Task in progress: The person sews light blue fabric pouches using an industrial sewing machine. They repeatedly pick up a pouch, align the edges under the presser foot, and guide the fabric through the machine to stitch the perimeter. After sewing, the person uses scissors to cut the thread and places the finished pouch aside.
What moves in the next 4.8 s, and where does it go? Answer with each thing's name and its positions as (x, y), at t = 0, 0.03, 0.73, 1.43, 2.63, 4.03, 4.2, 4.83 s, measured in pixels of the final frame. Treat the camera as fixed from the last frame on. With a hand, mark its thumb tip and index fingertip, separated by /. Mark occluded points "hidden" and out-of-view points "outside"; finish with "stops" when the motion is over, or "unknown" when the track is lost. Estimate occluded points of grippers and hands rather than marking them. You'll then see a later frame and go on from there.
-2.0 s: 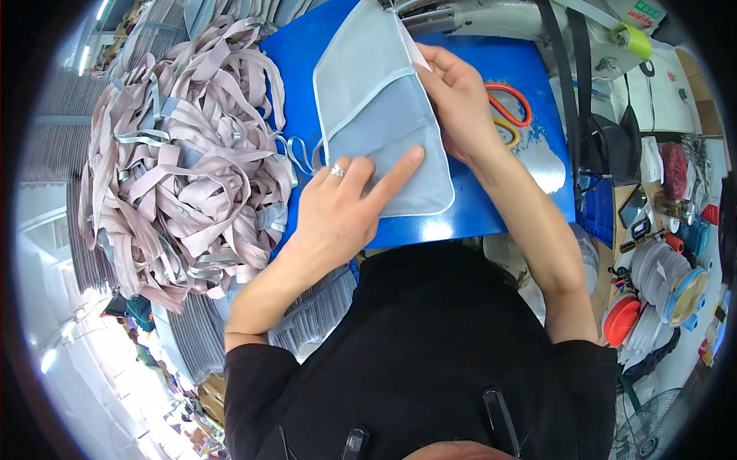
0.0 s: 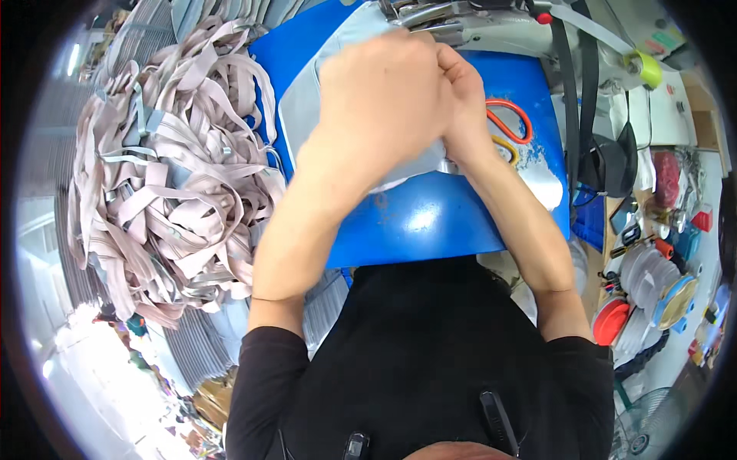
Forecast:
light blue fabric pouch with mesh pocket: (346, 101) (344, 102) (357, 117) (350, 94) (322, 62) (373, 128) (385, 132) (378, 136)
left hand: (426, 85)/(426, 54) (433, 93)/(432, 60) (351, 124)/(361, 86) (396, 147)/(426, 123) (341, 68)/(378, 32) (401, 51)/(394, 44) (396, 46)/(395, 32) (394, 84)/(419, 51)
right hand: (410, 62)/(408, 46) (412, 67)/(410, 49) (385, 125)/(422, 119) (431, 114)/(426, 92) (393, 43)/(393, 37) (404, 39)/(394, 46) (410, 50)/(401, 53) (425, 77)/(403, 68)

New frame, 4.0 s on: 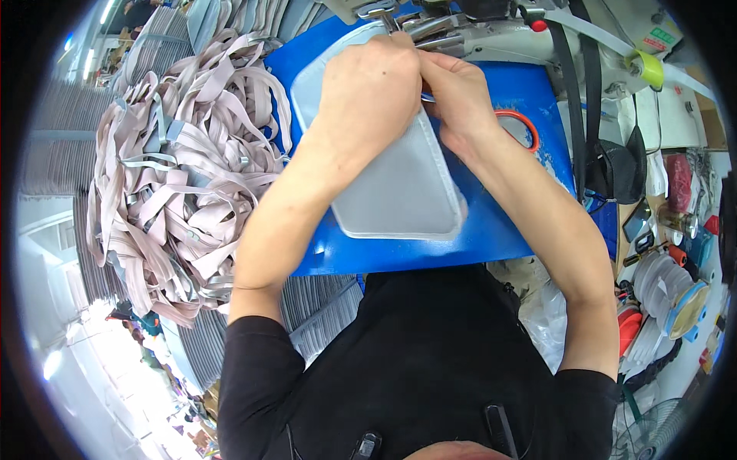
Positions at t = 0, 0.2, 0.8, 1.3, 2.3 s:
light blue fabric pouch with mesh pocket: (380, 140) (391, 144) (384, 148) (371, 126) (356, 130)
left hand: (404, 65)/(397, 59) (398, 61)/(397, 48) (398, 98)/(419, 65) (307, 122)/(285, 98) (281, 127)/(271, 98)
right hand: (406, 53)/(398, 60) (411, 64)/(405, 67) (427, 90)/(407, 82) (411, 56)/(394, 58) (426, 99)/(404, 87)

